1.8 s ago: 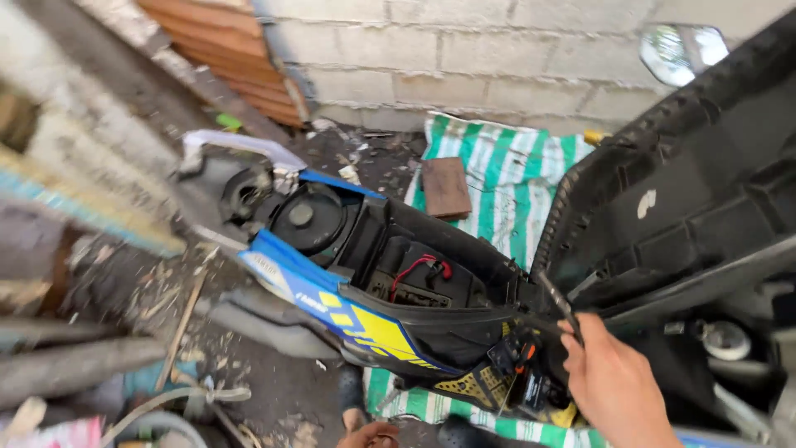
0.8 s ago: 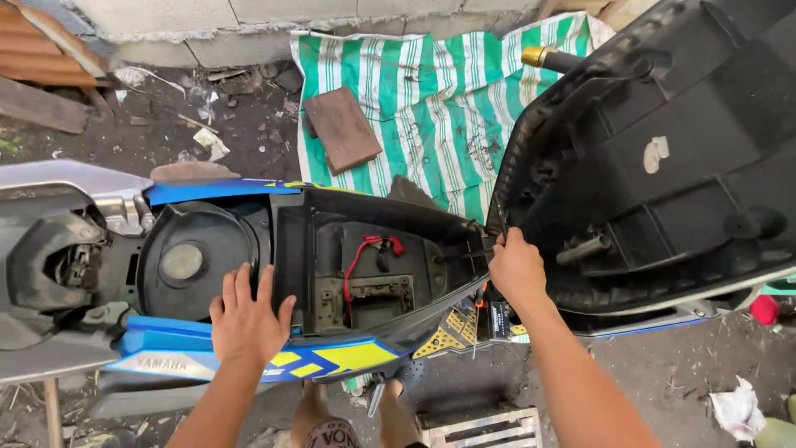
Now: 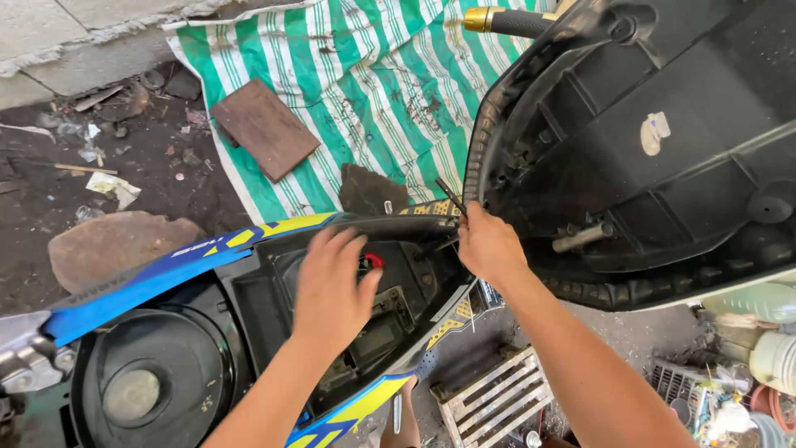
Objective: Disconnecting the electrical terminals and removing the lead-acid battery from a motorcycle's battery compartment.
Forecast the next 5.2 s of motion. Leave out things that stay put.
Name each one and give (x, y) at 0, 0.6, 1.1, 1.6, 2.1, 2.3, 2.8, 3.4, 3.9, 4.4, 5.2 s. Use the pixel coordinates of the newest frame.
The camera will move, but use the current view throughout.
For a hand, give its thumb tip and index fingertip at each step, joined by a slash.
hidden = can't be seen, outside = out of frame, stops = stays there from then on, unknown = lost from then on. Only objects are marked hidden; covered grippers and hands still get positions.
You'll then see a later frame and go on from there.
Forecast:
black T-handle socket wrench: (460, 218) (452, 221) (454, 225) (436, 230) (477, 233) (474, 248) (470, 265) (487, 244) (478, 232) (484, 230) (456, 251)
left hand: (378, 272)/(364, 239) (455, 211)/(443, 201) (462, 222)/(446, 204) (339, 223)/(313, 203) (276, 262)/(243, 238) (272, 269)/(242, 237) (272, 269)/(243, 238) (276, 270)/(244, 235) (448, 225)/(448, 178) (488, 238)/(476, 216) (443, 232)/(445, 220)
right hand: (461, 230)/(467, 226) (444, 233)/(461, 217) (444, 233)/(467, 224) (449, 228)/(455, 226) (483, 239)/(491, 245) (481, 259)/(482, 264) (482, 286)/(484, 289) (490, 253)/(496, 248) (480, 251)/(497, 245) (478, 245)/(493, 254) (463, 258)/(475, 250)

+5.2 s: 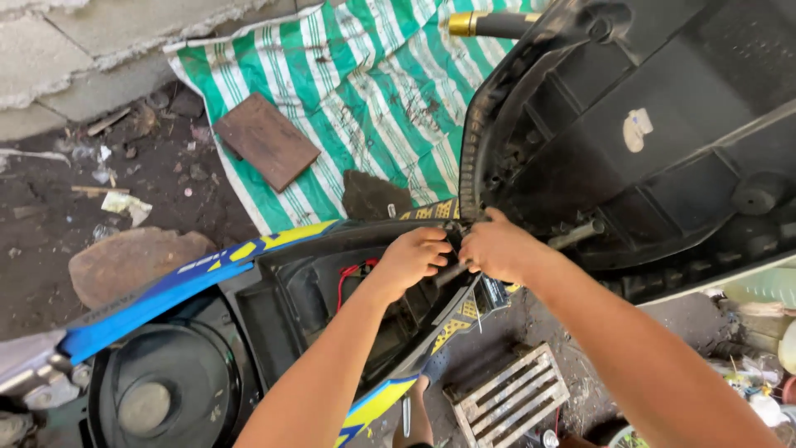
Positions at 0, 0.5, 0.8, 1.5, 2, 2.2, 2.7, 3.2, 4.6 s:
black T-handle socket wrench: (455, 264) (459, 265) (451, 256) (456, 254) (440, 252) (444, 252) (440, 253) (456, 249) (443, 245)
left hand: (439, 246)/(442, 233) (459, 260)/(466, 252) (460, 267)/(453, 271) (455, 258)/(451, 258) (447, 267)/(438, 270) (442, 267)/(435, 271) (449, 269)/(443, 271) (451, 266)/(446, 263) (448, 268)/(442, 263)
right hand: (463, 269)/(475, 260) (460, 236)/(509, 229) (457, 263)/(431, 226) (444, 260)/(465, 247) (462, 238)/(455, 218) (433, 254)/(446, 266) (456, 258)/(447, 255) (450, 254)/(455, 234) (465, 255)/(442, 237)

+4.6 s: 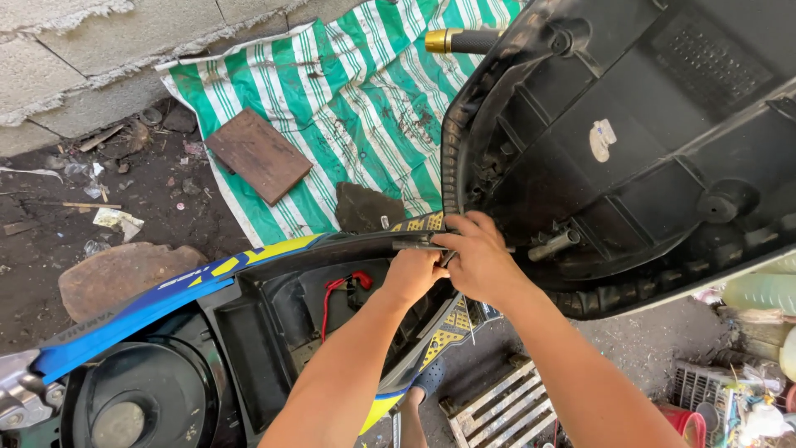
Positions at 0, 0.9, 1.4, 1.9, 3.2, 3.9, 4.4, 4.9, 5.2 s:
black T-handle socket wrench: (438, 250) (442, 255) (432, 257) (421, 245) (447, 231) (458, 246) (447, 259) (439, 234) (429, 239)
left hand: (444, 273)/(438, 268) (440, 267)/(432, 267) (431, 258)/(431, 254) (415, 247)/(419, 245) (446, 248)/(438, 244) (449, 257)/(438, 259) (443, 287)/(444, 267) (426, 272)/(424, 240) (439, 256)/(436, 251)
right hand: (459, 259)/(436, 242) (463, 243)/(451, 255) (482, 271)/(477, 248) (483, 306)/(472, 294) (460, 248)/(458, 254) (467, 263)/(465, 251) (462, 222)/(456, 205) (467, 263)/(444, 203) (459, 230)/(443, 230)

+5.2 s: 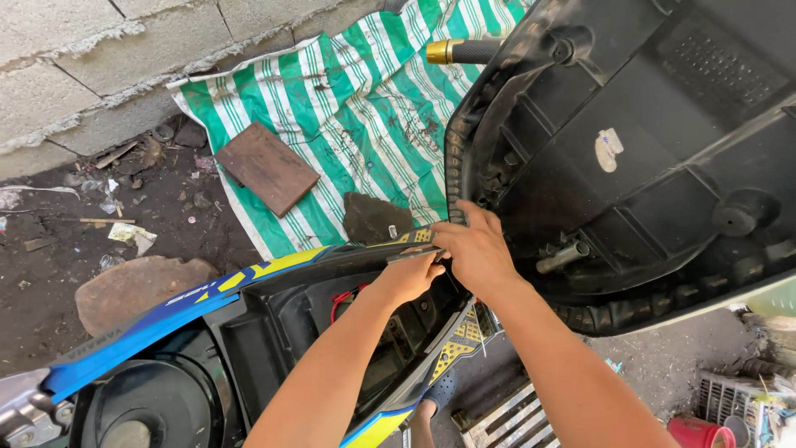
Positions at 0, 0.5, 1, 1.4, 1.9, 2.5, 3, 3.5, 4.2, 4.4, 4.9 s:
left hand: (440, 270)/(437, 265) (427, 263)/(414, 273) (430, 261)/(417, 269) (426, 262)/(410, 275) (430, 265)/(417, 270) (423, 255)/(412, 266) (432, 255)/(422, 253) (445, 263)/(419, 268) (422, 256)/(421, 244) (426, 259)/(420, 246) (445, 261)/(428, 257)
right hand: (459, 244)/(442, 244) (406, 240)/(476, 225) (459, 239)/(461, 202) (433, 269)/(403, 218) (439, 238)/(440, 244) (425, 255)/(414, 204) (472, 253)/(465, 225) (457, 288)/(448, 283) (449, 289)/(445, 284) stops

